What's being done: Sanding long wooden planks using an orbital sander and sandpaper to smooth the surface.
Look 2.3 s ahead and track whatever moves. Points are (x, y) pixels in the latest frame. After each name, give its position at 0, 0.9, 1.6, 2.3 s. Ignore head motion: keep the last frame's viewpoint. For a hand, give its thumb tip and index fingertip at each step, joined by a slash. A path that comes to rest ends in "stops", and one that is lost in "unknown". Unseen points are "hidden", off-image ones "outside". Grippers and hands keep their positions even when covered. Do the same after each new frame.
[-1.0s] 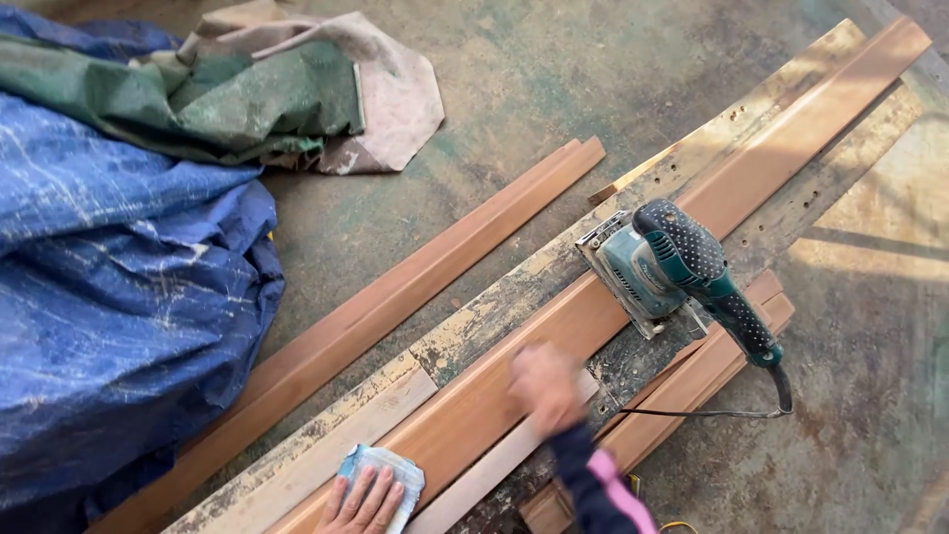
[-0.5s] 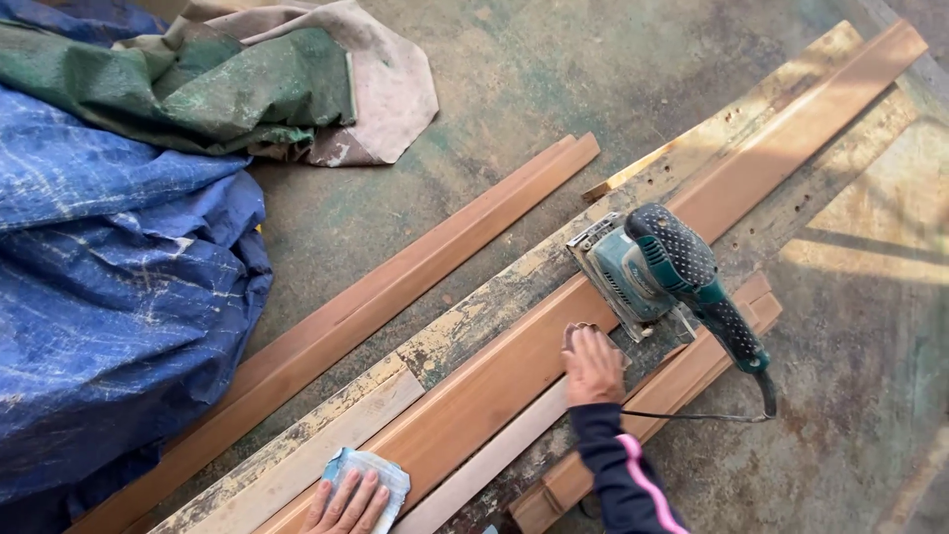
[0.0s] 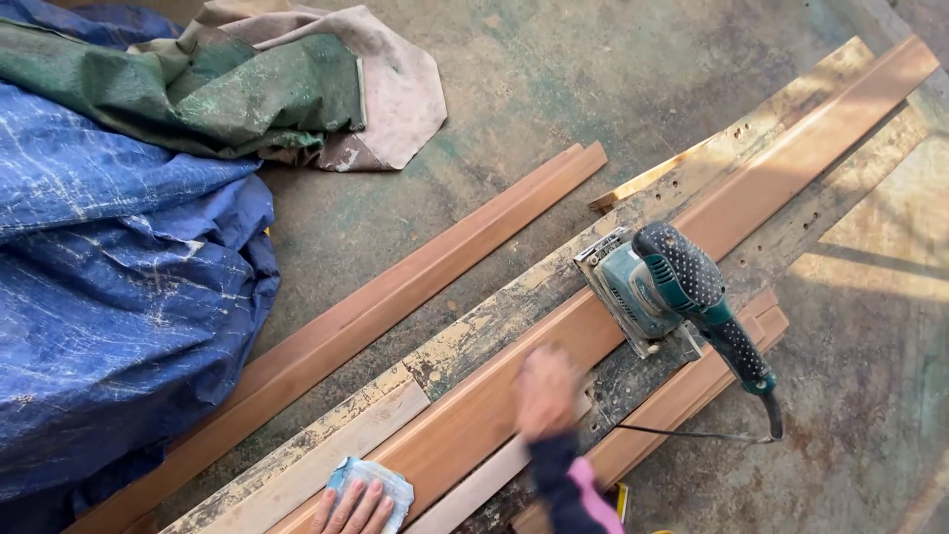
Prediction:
light blue and white sandpaper sheet: (372, 491) (369, 497) outside outside
small brown sandpaper piece: (543, 356) (477, 410) (532, 354) (390, 484)
left hand: (380, 511)/(386, 497) (376, 517)/(383, 498) outside outside
right hand: (525, 376)/(538, 354) (485, 412)/(494, 383) (504, 388)/(500, 374) (407, 482)/(407, 448)

